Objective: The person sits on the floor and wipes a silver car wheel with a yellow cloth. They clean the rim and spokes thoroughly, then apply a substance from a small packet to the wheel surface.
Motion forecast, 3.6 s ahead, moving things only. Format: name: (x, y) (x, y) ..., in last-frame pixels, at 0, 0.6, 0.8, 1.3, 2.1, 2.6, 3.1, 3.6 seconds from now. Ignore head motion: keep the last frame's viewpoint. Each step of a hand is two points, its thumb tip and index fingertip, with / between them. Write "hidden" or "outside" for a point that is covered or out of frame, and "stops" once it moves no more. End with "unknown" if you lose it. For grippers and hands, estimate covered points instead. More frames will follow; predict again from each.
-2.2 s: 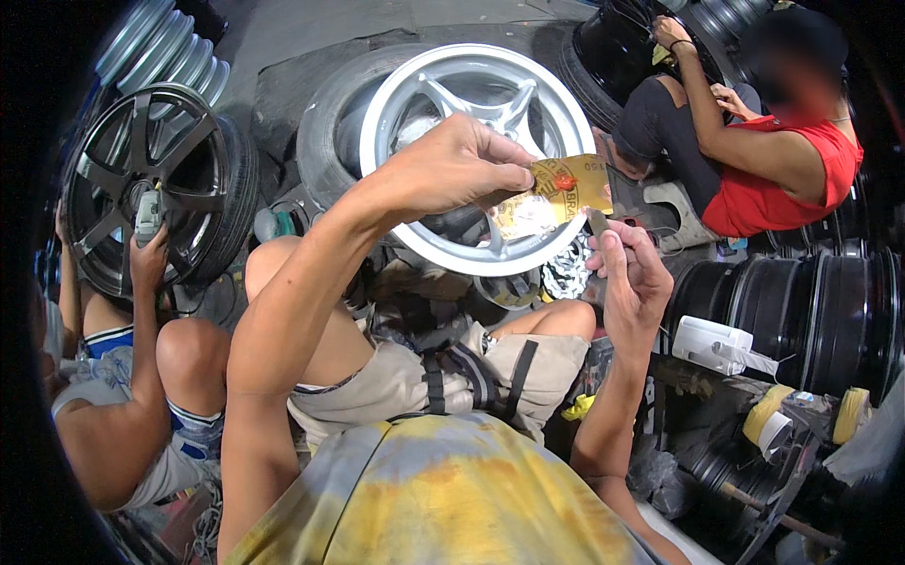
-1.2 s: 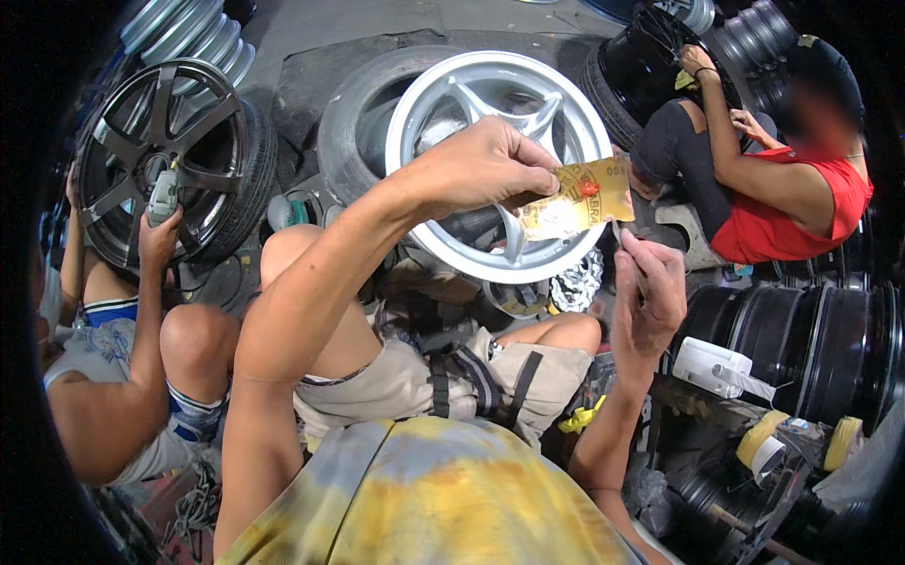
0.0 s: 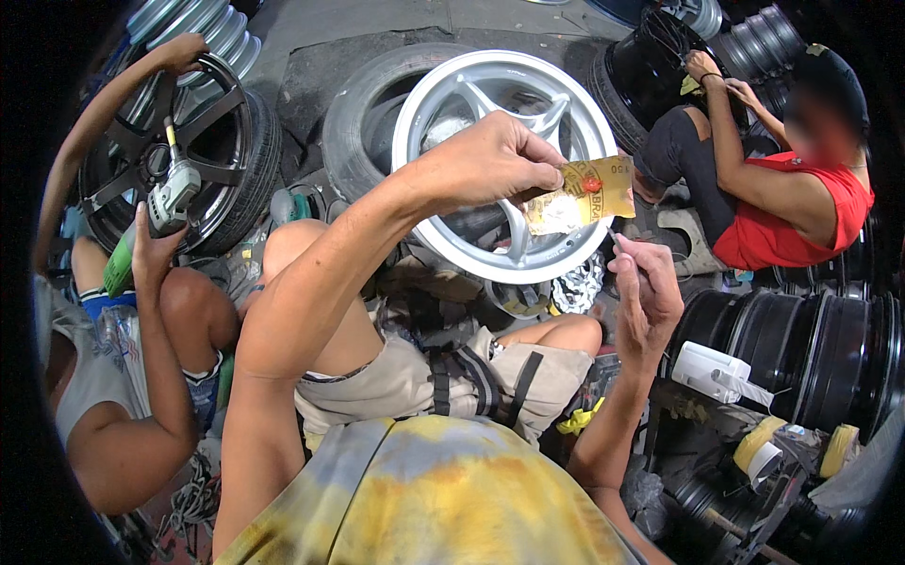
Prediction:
gold sandpaper piece with putty: (580, 195) (582, 194) (585, 190) (584, 190) (450, 63) (425, 57) stops
small metal putty spatula: (624, 253) (633, 244) (629, 244) (633, 254) (548, 211) (536, 203) stops
left hand: (559, 183)/(565, 183) (562, 181)/(566, 179) (561, 178)/(568, 179) (559, 179)/(568, 176) (422, 63)/(430, 60) (395, 57)/(402, 53) stops
right hand: (621, 260)/(623, 242) (642, 256)/(634, 239) (634, 255)/(626, 243) (630, 256)/(638, 233) (555, 218)/(544, 204) (545, 208)/(535, 199) stops

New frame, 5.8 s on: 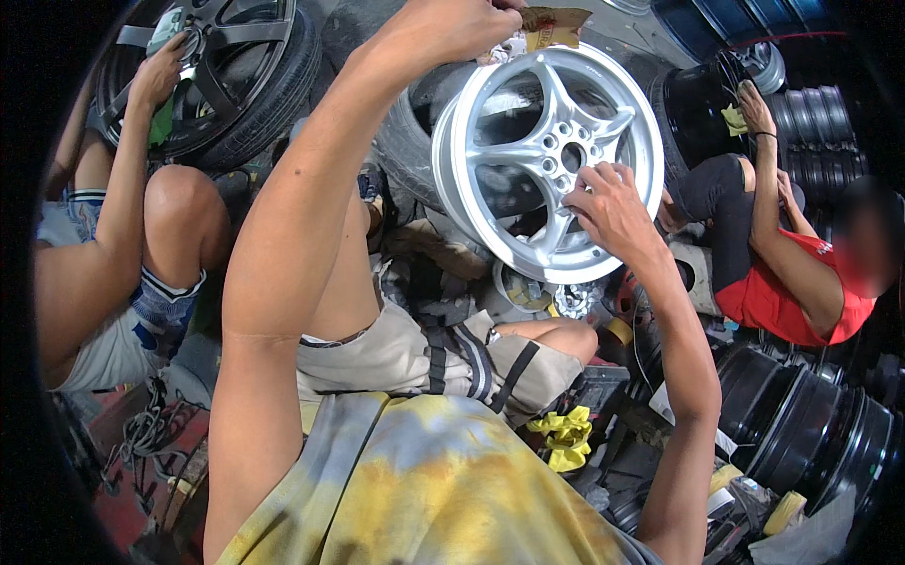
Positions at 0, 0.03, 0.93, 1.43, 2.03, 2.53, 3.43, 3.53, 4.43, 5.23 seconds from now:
gold sandpaper piece with putty: (542, 30) (544, 30) (652, 220) (642, 322) (610, 389) stops
small metal putty spatula: (571, 209) (573, 210) (706, 272) (682, 351) (609, 426) (610, 430) hidden hidden hidden hidden
yellow cloth: (564, 436) (564, 436) (564, 436) (564, 436) (564, 436) (566, 444) (602, 385) (605, 384) (572, 421) (608, 424)
left hand: (514, 14)/(519, 12) (516, 13)/(521, 12) (636, 189)/(634, 195) (637, 195)/(616, 185) (609, 149)/(592, 142) (594, 248)/(578, 238) (583, 377)/(591, 357) (584, 370)/(600, 353) (554, 413)/(549, 398) (576, 407)/(584, 396)
right hand: (585, 214)/(575, 202) (586, 214)/(577, 203) (683, 247)/(679, 239) (665, 342)/(663, 336) (589, 419)/(598, 424) (586, 445)/(600, 446) (626, 418)/(614, 416) (612, 418)/(602, 422) (563, 425)/(559, 430) (614, 420)/(616, 405)

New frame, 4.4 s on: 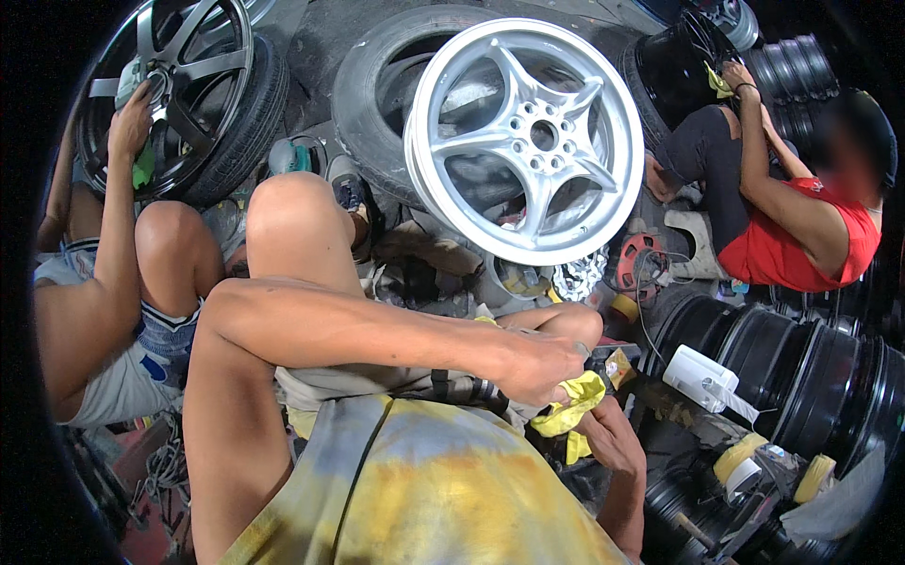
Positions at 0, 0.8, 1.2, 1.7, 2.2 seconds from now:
yellow cloth: (573, 405) (612, 404) (586, 411) stops
left hand: (558, 398)/(551, 384) (577, 390)/(585, 377) (596, 176)/(591, 162) (569, 161)/(561, 150) (562, 132)/(551, 122)
right hand: (570, 410)/(567, 415) (626, 399)/(626, 383) (608, 395)/(609, 401) stops

